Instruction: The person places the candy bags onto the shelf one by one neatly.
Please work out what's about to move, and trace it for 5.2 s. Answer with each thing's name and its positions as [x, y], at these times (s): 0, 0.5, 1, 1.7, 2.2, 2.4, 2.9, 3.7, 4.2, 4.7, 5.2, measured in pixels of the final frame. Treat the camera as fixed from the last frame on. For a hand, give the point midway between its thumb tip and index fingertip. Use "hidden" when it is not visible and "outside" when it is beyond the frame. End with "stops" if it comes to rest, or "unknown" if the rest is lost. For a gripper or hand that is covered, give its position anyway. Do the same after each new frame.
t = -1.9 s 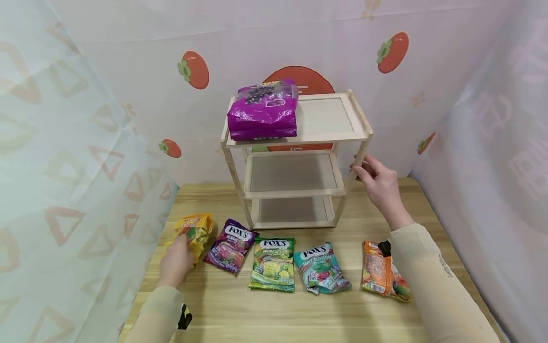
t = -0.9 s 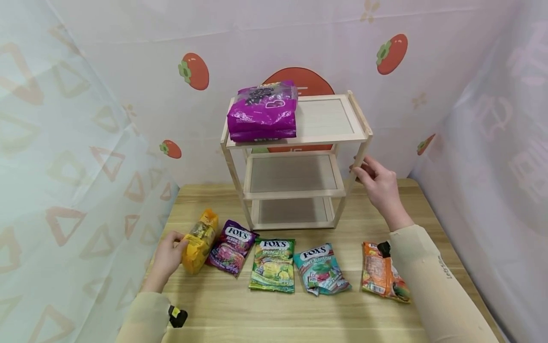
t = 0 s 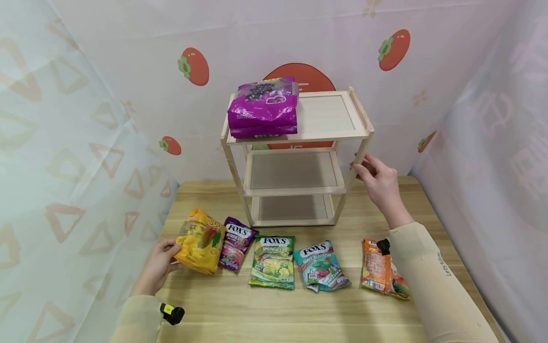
yellow mango candy bag: [200, 242] [196, 241] [189, 244] [190, 247] [190, 247] [190, 246] [191, 246] [194, 241] [196, 239] [200, 238] [207, 235]
left hand: [176, 245] [170, 245] [162, 247] [165, 256] [166, 255] [166, 255] [166, 253] [173, 245] [174, 237] [176, 235] [181, 232]

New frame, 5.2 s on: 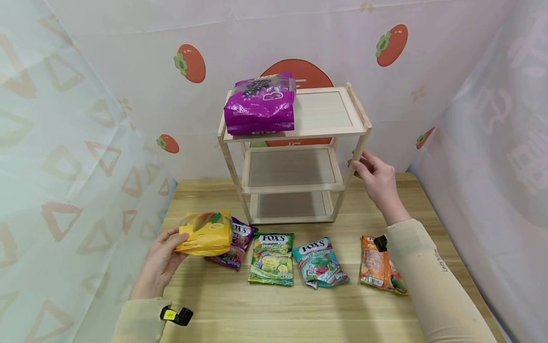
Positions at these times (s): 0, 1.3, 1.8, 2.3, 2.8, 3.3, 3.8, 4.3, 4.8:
yellow mango candy bag: [205, 233] [234, 235] [247, 232] [257, 226] [267, 223] [277, 216] [286, 213] [297, 209] [309, 199]
left hand: [179, 231] [209, 230] [217, 228] [225, 221] [235, 218] [245, 213] [251, 211] [261, 206] [270, 197]

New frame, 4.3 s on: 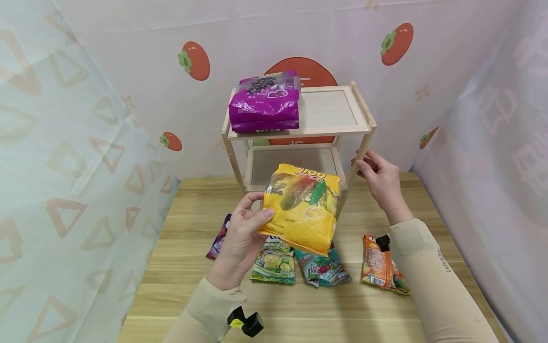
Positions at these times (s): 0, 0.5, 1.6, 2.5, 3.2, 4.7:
yellow mango candy bag: [301, 208] [313, 197] [337, 158] [344, 132] [343, 125] [338, 122]
left hand: [265, 204] [274, 195] [296, 162] [305, 133] [305, 121] [320, 126]
right hand: [353, 154] [354, 154] [363, 162] [359, 164] [355, 159] [355, 158]

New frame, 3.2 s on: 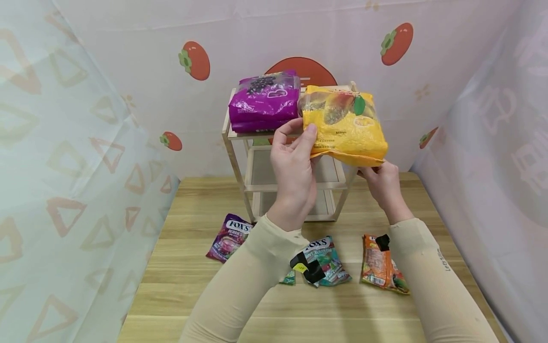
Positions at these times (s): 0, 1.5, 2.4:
left hand: [305, 120] [320, 126] [321, 118]

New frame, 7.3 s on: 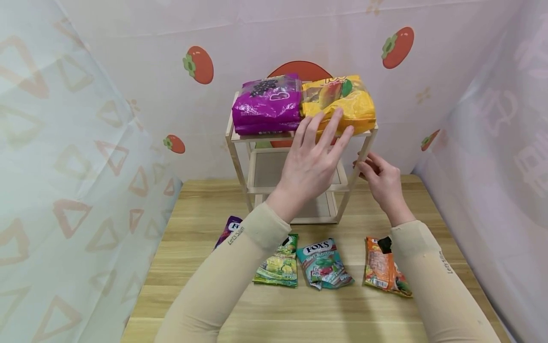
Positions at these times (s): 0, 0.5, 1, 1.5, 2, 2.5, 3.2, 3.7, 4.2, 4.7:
purple Fox's berries candy bag: [229, 230] [229, 230] [229, 230] [229, 230] [229, 230] [229, 230] [229, 230] [229, 230] [237, 239] [239, 239]
left hand: [341, 139] [330, 157] [292, 177] [252, 191] [223, 205] [216, 220] [215, 233] [216, 241] [216, 246] [217, 247]

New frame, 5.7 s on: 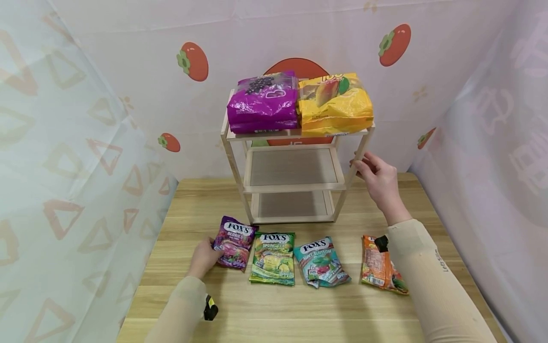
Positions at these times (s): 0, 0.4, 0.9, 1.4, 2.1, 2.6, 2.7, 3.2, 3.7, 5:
purple Fox's berries candy bag: [234, 243] [234, 243] [235, 243] [237, 242] [240, 239] [244, 233] [247, 232] [254, 224] [261, 213] [264, 196]
left hand: [215, 250] [213, 248] [216, 245] [220, 239] [223, 234] [227, 229] [228, 228] [233, 220] [241, 209] [242, 199]

